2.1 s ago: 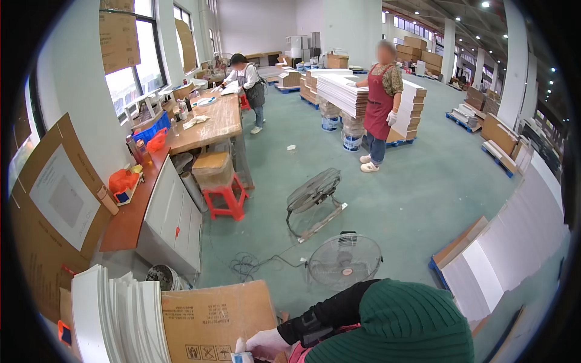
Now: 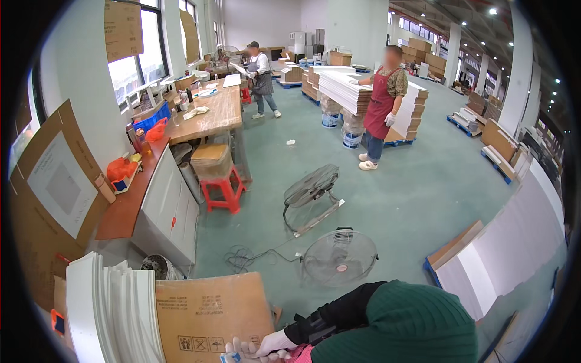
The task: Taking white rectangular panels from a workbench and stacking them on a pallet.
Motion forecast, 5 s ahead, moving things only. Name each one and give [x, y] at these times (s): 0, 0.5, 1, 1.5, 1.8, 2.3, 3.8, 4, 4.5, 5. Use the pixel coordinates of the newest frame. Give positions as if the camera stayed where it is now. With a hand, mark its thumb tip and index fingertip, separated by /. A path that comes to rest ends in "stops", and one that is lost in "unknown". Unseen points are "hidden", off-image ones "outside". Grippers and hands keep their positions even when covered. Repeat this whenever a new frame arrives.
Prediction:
small blue and white block: [230, 358] [230, 358] [233, 360] [233, 361] outside outside outside outside outside outside
black-handled knife: hidden hidden hidden hidden hidden outside outside outside [254, 357] [242, 347]
left hand: [229, 355]/[231, 342] [224, 357]/[232, 350] [221, 357]/[229, 351] [224, 359]/[233, 353] outside/[233, 358] outside outside outside/[218, 362] outside/[204, 358] outside
right hand: [255, 358]/[266, 360] [256, 353]/[267, 359] [260, 351]/[269, 357] [264, 359]/[276, 360] outside outside outside outside [254, 358]/[256, 358] [239, 348]/[244, 350]

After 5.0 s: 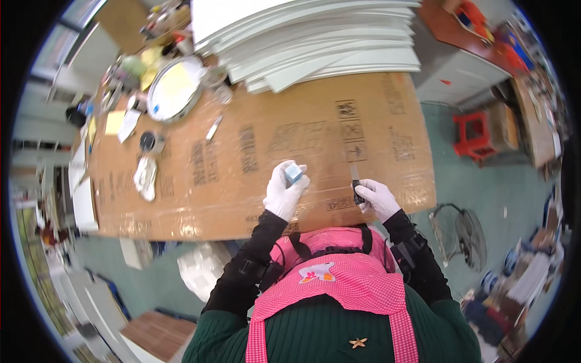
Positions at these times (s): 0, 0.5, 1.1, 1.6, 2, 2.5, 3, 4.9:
small blue and white block: [292, 172] [223, 225] [169, 142] [179, 110] stops
black-handled knife: [356, 184] [250, 166] [196, 138] stops
bunch of white rectangular panels: [286, 5] [286, 5] [286, 5] [286, 5] [286, 5] [286, 5] [286, 5] [302, 9]
left hand: [304, 177]/[293, 164] [234, 223]/[232, 221] [177, 143]/[168, 149] [184, 113]/[173, 112] [161, 115]/[155, 110] outside outside [195, 33]/[201, 38]
right hand: [360, 185]/[354, 188] [247, 171]/[251, 173] [319, 151]/[320, 149] [329, 156]/[328, 153] [326, 154]/[327, 152] [328, 175]/[329, 171] [336, 185]/[337, 181] [429, 58]/[424, 58]

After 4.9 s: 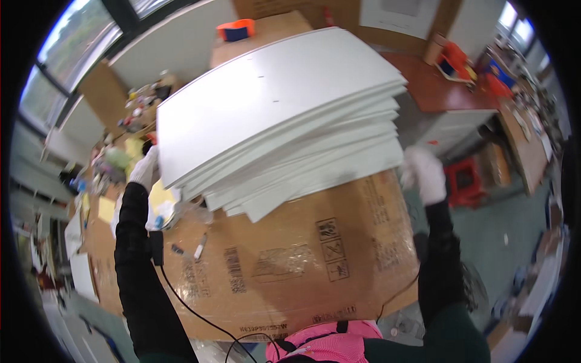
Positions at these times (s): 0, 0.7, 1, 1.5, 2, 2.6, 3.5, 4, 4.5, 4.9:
bunch of white rectangular panels: [271, 96] [250, 102] [256, 102] [294, 121] [319, 139] [323, 166] [323, 277] [310, 265] [311, 267] [315, 266]
left hand: [158, 146]/[166, 148] [154, 163]/[160, 155] [161, 165]/[165, 156] [175, 187]/[185, 185] [206, 219]/[220, 223] [174, 211]/[188, 215] [207, 327]/[207, 315] [200, 340]/[193, 321] [208, 335]/[198, 319] [216, 331]/[207, 318]
right hand: [411, 163]/[405, 163] [366, 55]/[377, 62] [374, 57]/[382, 67] [393, 71]/[395, 83] [407, 72]/[410, 89] [404, 77]/[390, 83] [449, 212]/[431, 215] [473, 225]/[447, 205] [454, 252]/[469, 230] outside/[186, 349]

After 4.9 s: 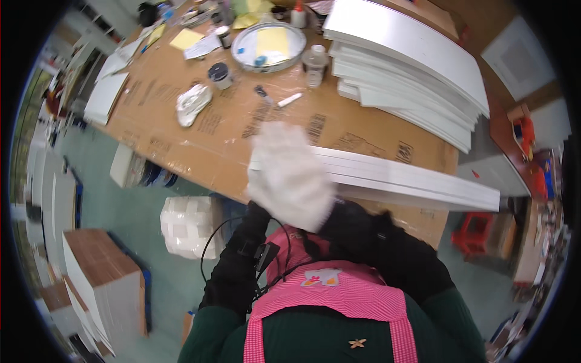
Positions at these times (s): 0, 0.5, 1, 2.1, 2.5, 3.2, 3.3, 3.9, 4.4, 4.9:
bunch of white rectangular panels: [377, 177] [353, 168] [357, 187] [258, 328] [244, 352] outside outside outside outside outside
left hand: [278, 166]/[274, 150] [243, 156]/[236, 147] [254, 161]/[257, 165] outside outside outside outside outside outside outside
right hand: [265, 186]/[272, 138] [454, 180]/[460, 172] [461, 185]/[444, 188] [254, 225]/[250, 219] [184, 296]/[188, 285] [179, 326]/[190, 315] [177, 333]/[187, 321] [186, 357]/[189, 347] [184, 359]/[184, 351] [186, 344]/[193, 344]

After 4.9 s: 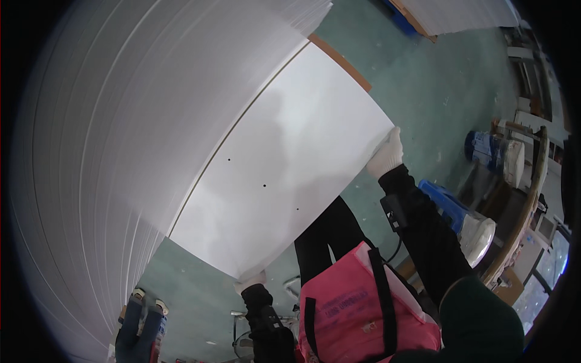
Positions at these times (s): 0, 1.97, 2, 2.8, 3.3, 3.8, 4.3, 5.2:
bunch of white rectangular panels: [265, 185] [290, 161] stops
left hand: [237, 269]/[239, 259] [183, 263]/[194, 259] [181, 265]/[191, 262] [179, 259]/[191, 263] [229, 268]/[237, 280] [285, 252]/[273, 254] [406, 280]/[394, 276] [484, 335]/[485, 331]
right hand: [394, 126]/[369, 120] [391, 137]/[379, 132] [386, 146]/[375, 141] [374, 132]/[351, 124] [318, 226]/[311, 232] [363, 289]/[354, 287] [364, 326]/[358, 321] outside

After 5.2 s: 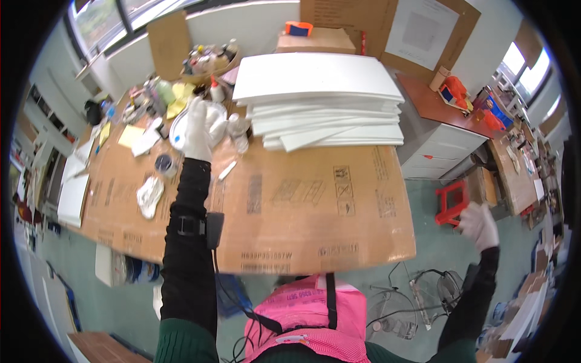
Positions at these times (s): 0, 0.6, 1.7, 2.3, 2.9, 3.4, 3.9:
bunch of white rectangular panels: [320, 76] [322, 86] [342, 104] [348, 149] [331, 211] [329, 200] [299, 192]
left hand: [197, 110]/[201, 101] [231, 88]/[234, 98] [259, 107]/[263, 114] [237, 146]/[241, 152] [192, 211]/[195, 198] [192, 215]/[188, 204] [231, 190]/[231, 176]
right hand: [482, 204]/[469, 209] [398, 80]/[398, 87] [405, 84]/[398, 93] [425, 146]/[413, 148] [420, 190]/[427, 180] [449, 176]/[430, 166] [396, 127]/[382, 128]

